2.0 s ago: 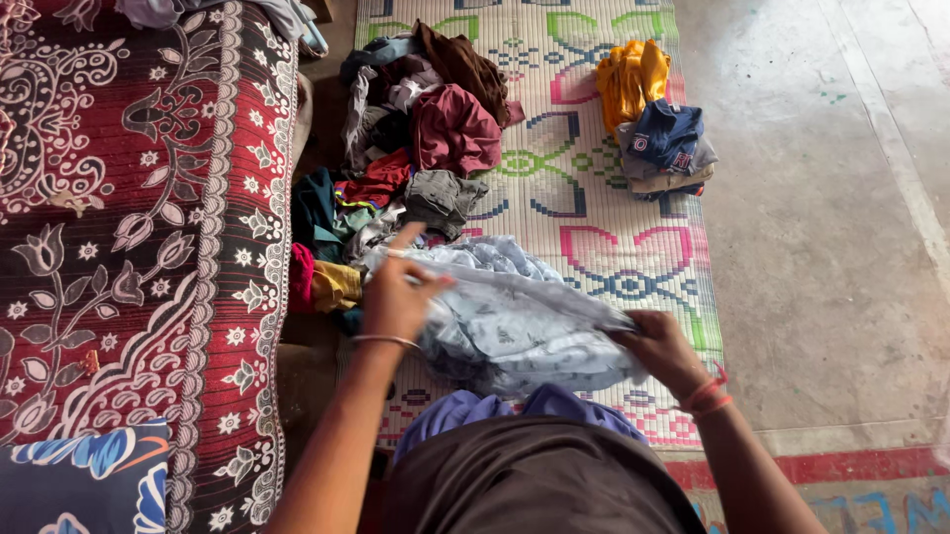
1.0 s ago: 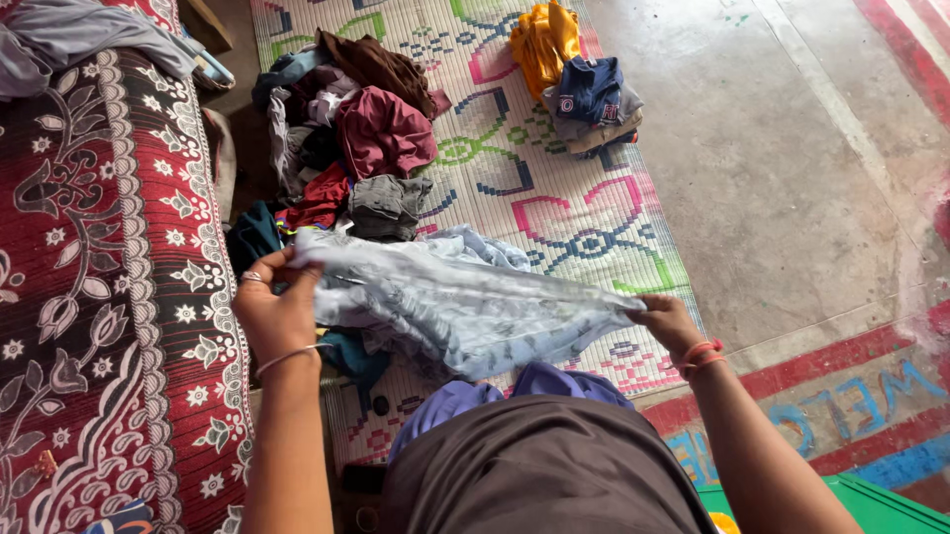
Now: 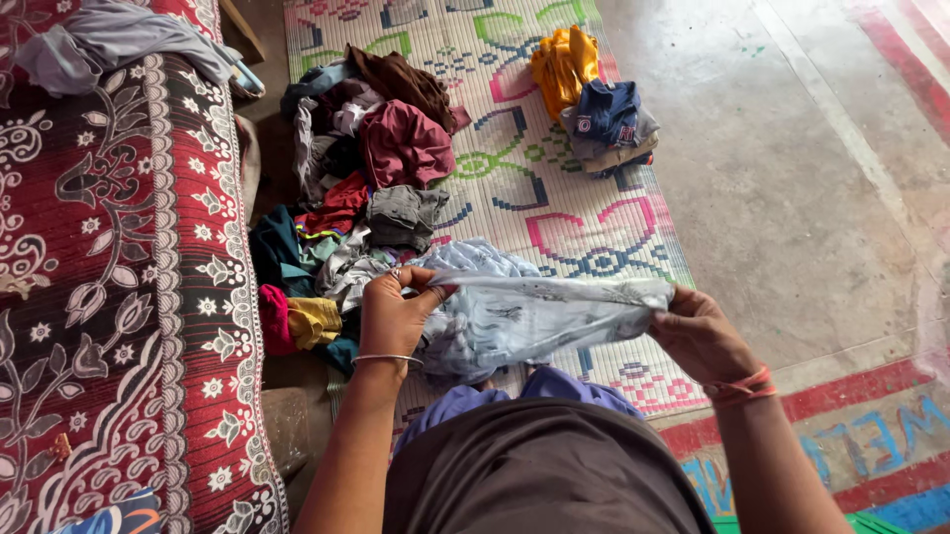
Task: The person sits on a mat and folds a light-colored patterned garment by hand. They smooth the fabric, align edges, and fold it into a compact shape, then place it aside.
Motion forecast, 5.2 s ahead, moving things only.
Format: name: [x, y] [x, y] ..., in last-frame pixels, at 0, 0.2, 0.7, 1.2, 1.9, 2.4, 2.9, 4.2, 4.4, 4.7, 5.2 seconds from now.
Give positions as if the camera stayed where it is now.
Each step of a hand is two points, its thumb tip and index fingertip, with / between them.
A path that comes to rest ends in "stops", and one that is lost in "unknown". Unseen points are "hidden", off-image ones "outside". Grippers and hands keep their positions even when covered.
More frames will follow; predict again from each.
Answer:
light blue patterned garment: [512, 314] [528, 306] [483, 297] [487, 276] [540, 226] [557, 218] [579, 220] [576, 229] [570, 228] [569, 233] [564, 223]
left hand: [454, 285]/[449, 281] [458, 291]/[451, 289] [504, 334]/[503, 294] [578, 330]/[583, 322] [627, 297]/[619, 294] [615, 320]/[620, 313] [578, 293]/[603, 295] [539, 262]/[569, 262] [542, 275]/[564, 282] [530, 283]/[535, 281] [514, 271]/[516, 261]
right hand: [654, 316]/[642, 298] [663, 285]/[648, 271] [619, 293]/[616, 258] [604, 319]/[602, 295] [634, 317]/[629, 307] [675, 342]/[676, 335] [677, 345]/[670, 341] [669, 344]/[664, 346] [665, 335]/[662, 338] [690, 340]/[685, 339] [769, 317]/[772, 314]

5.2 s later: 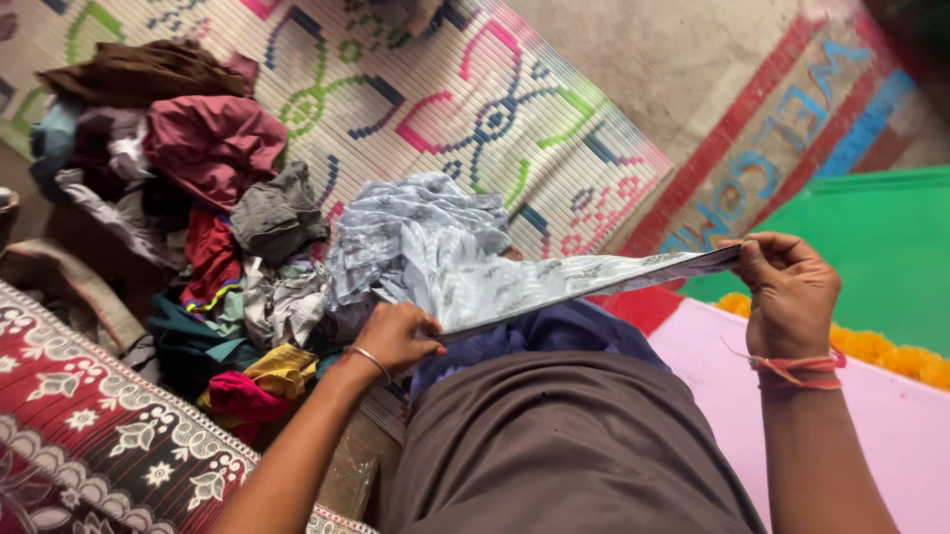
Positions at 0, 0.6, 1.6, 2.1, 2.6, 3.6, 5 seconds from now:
light blue patterned garment: [453, 267] [412, 298] [485, 299] [425, 317] outside outside outside
left hand: [439, 348]/[434, 329] [543, 362]/[541, 357] [449, 334]/[460, 319] [330, 391]/[329, 377] outside outside [370, 520]/[334, 493]
right hand: [748, 248]/[750, 244] [550, 370]/[556, 347] [681, 375]/[680, 356] [624, 207]/[622, 196] [243, 458]/[232, 447] outside/[180, 530] outside

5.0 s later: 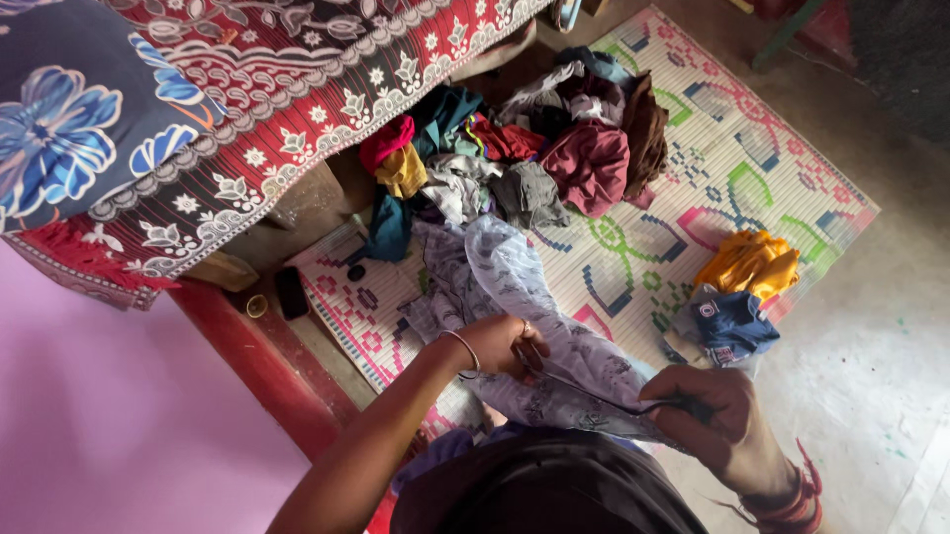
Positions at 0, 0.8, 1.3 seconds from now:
light blue patterned garment: [527, 326] [540, 326] [553, 337]
left hand: [526, 384]/[547, 357] [515, 337]/[525, 327] [487, 330]/[483, 315]
right hand: [659, 417]/[648, 405] [689, 422]/[676, 406] [723, 357]/[713, 341]

